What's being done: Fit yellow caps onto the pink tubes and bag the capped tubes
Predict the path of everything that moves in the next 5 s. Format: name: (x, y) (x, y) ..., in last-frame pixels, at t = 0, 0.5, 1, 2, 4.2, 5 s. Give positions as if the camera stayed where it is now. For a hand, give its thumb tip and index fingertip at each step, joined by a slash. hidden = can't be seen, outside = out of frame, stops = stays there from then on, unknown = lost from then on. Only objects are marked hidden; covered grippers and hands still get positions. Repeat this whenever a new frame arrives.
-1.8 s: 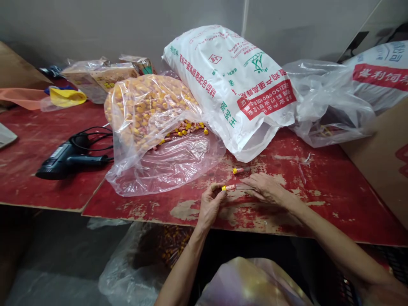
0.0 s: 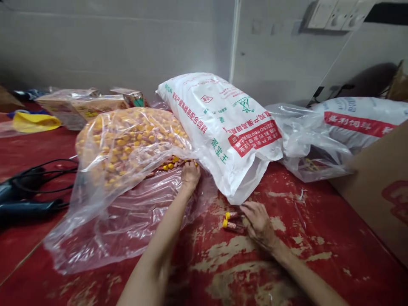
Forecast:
yellow-capped pink tube: hidden (190, 192) (191, 196) (239, 252) (230, 236) (230, 236)
yellow-capped pink tube: hidden hidden hidden hidden (187, 221) (224, 247)
left hand: (196, 167)/(196, 166) (191, 190)/(191, 185) (190, 200)/(190, 196) (238, 264)/(231, 254) (190, 226)/(186, 220) (221, 266)/(215, 256)

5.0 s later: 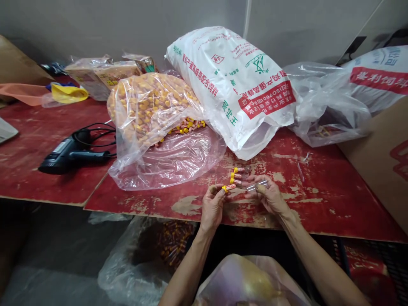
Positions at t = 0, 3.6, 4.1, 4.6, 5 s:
right hand: (256, 185)/(256, 182) (247, 184)/(242, 172) (247, 181)/(242, 172) (248, 179)/(243, 174) (254, 172)/(250, 169)

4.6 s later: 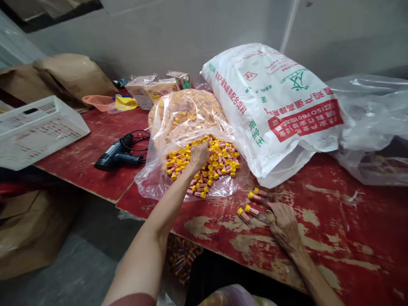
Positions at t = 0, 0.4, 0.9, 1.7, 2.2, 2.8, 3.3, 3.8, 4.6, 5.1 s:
yellow-capped pink tube: hidden (242, 165) (225, 197) (260, 258) (253, 272) (267, 241) (273, 220) stops
yellow-capped pink tube: hidden hidden hidden hidden hidden hidden hidden (225, 219) (268, 245) (266, 223)
left hand: (209, 150)/(211, 148) (233, 170)/(236, 174) (222, 194)/(218, 190) (252, 230)/(249, 226) (257, 245)/(262, 237) (207, 197)/(204, 195) (204, 195)/(202, 196) (225, 223)/(221, 216) (255, 253)/(264, 259) (207, 195)/(211, 191)
right hand: (271, 213)/(267, 204) (280, 206)/(275, 200) (262, 162)/(264, 157) (262, 235)/(263, 229) (261, 243)/(258, 238) (274, 226)/(272, 226) (287, 178)/(282, 176) (283, 183)/(284, 177) (269, 246)/(271, 249) (270, 230)/(266, 223)

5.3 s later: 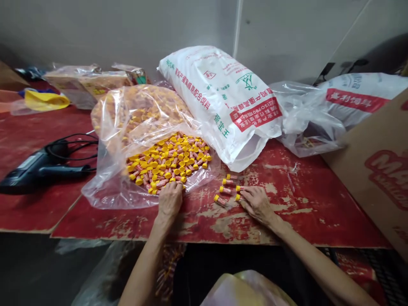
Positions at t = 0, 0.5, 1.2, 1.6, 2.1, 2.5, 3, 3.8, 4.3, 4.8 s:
yellow-capped pink tube: (240, 198) (245, 187) stops
yellow-capped pink tube: hidden (193, 205) (220, 209) (232, 217) (242, 209) (239, 197) stops
yellow-capped pink tube: hidden hidden hidden hidden hidden hidden (210, 205) (207, 205) (230, 212) (242, 220)
left hand: (179, 188)/(182, 189) (195, 203)/(190, 197) (221, 211)/(216, 206) (228, 219)/(231, 212) (207, 208)/(211, 200) (174, 190)/(178, 187) (210, 209)/(206, 204) (206, 209)/(203, 205) (228, 216)/(225, 212) (234, 226)/(242, 221)

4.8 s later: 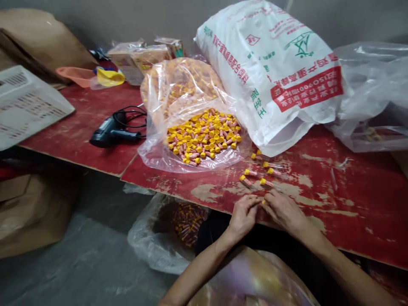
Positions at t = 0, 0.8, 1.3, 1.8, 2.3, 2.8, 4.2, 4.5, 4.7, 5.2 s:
yellow-capped pink tube: (265, 202) (265, 189) (266, 181) stops
yellow-capped pink tube: hidden hidden hidden (223, 166) (256, 187) (255, 199) (248, 181) stops
yellow-capped pink tube: hidden hidden hidden hidden hidden hidden (223, 164) (234, 184) (233, 183) (251, 189)
left hand: (256, 206)/(265, 203) (213, 153)/(209, 154) (210, 160)/(213, 160) (220, 168)/(215, 162) (250, 189)/(246, 185) (251, 201)/(255, 193) (224, 164)/(220, 160) (234, 187)/(230, 183) (232, 186)/(229, 181) (250, 191)/(247, 182)
right hand: (263, 203)/(263, 206) (260, 169)/(255, 167) unknown

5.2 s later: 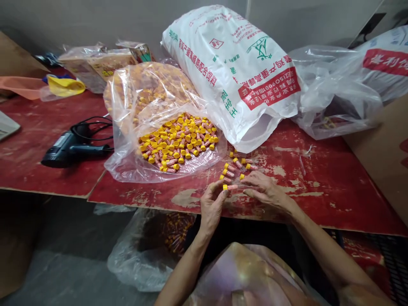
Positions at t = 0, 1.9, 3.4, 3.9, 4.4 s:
yellow-capped pink tube: (252, 167) (252, 167) (252, 167) (252, 166) (254, 185)
yellow-capped pink tube: (245, 177) (245, 177) (248, 190) (225, 202) (225, 202)
yellow-capped pink tube: (226, 179) hidden (220, 200) (219, 205) (220, 204)
yellow-capped pink tube: (229, 187) hidden (227, 198) hidden hidden
left hand: (227, 189)/(225, 181) (232, 197)/(236, 192) (222, 191)/(221, 185) (222, 194)/(222, 191) (223, 196)/(224, 188)
right hand: (244, 190)/(239, 184) (245, 199)/(250, 204) (246, 188)/(247, 191) (251, 171)/(252, 168) (255, 183)/(259, 187)

